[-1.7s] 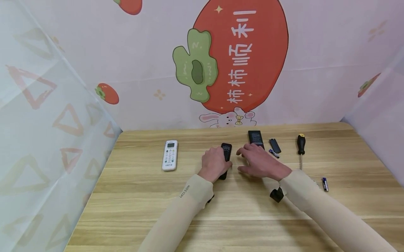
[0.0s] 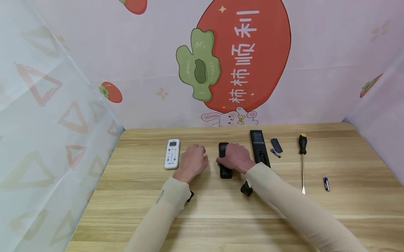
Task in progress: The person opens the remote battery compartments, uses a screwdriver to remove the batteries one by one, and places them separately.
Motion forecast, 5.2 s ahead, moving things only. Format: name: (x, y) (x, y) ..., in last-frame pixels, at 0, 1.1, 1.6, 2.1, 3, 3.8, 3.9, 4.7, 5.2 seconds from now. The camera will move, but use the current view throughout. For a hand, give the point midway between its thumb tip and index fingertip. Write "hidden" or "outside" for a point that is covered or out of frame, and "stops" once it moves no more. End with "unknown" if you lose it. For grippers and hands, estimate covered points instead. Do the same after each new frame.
small black remote control: (225, 160) (235, 157) stops
black battery cover: hidden (236, 164) (236, 164) (236, 164) (235, 163) (236, 162) (236, 161) (247, 147) (248, 148)
left hand: (203, 155) (223, 162) (230, 162) stops
right hand: (220, 161) (235, 157) (238, 158) (238, 161) (234, 165) (235, 157) (235, 155) (246, 140) (246, 141)

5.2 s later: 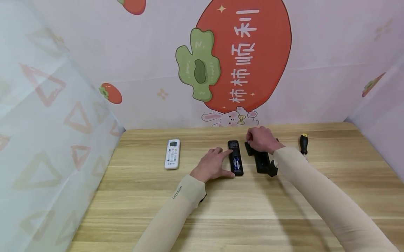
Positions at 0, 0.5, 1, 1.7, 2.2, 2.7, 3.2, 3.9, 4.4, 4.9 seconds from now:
black and yellow screwdriver: (304, 150) (304, 150) (304, 150) (303, 151) (302, 152) (294, 145) (282, 135) (263, 127) (260, 126) (256, 125)
right hand: (247, 141) (256, 137) (281, 133) (302, 144) (301, 147) unknown

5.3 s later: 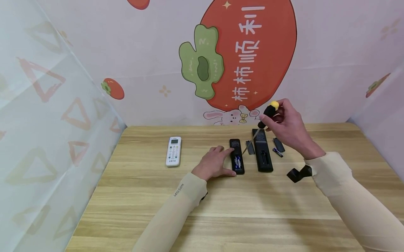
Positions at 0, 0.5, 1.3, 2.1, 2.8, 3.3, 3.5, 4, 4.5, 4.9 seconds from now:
right hand: (264, 112) (263, 113) (258, 114) (254, 123) (254, 121) (252, 119) stops

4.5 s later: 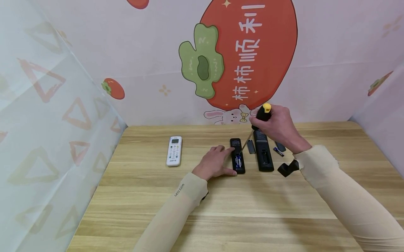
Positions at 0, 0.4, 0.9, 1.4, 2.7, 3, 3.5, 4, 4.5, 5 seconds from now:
black and yellow screwdriver: (256, 125) (255, 126) (255, 126) (250, 128) (249, 128) (248, 129) (248, 128) stops
right hand: (251, 118) (251, 120) (250, 119) (246, 121) (242, 122) (241, 123) (241, 122) (245, 122) (241, 123) (241, 119)

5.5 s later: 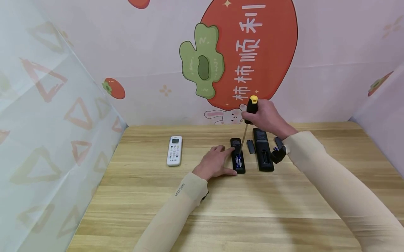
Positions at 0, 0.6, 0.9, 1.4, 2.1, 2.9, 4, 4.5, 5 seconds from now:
right hand: (243, 115) (242, 113) (241, 112) (240, 111) (239, 109) (239, 108) (240, 115) (242, 121) (241, 119)

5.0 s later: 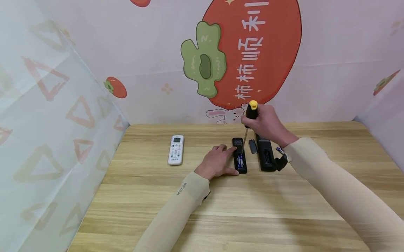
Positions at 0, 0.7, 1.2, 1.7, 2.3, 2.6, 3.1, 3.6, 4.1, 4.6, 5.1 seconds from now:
black and yellow screwdriver: (248, 124) (246, 115) (246, 114) (247, 113) (250, 111) (252, 112) (254, 114) (254, 114) (254, 114) (252, 115) (249, 116)
right hand: (243, 119) (240, 108) (239, 107) (242, 107) (244, 105) (245, 105) (246, 107) (247, 107) (245, 105) (242, 104) (242, 109)

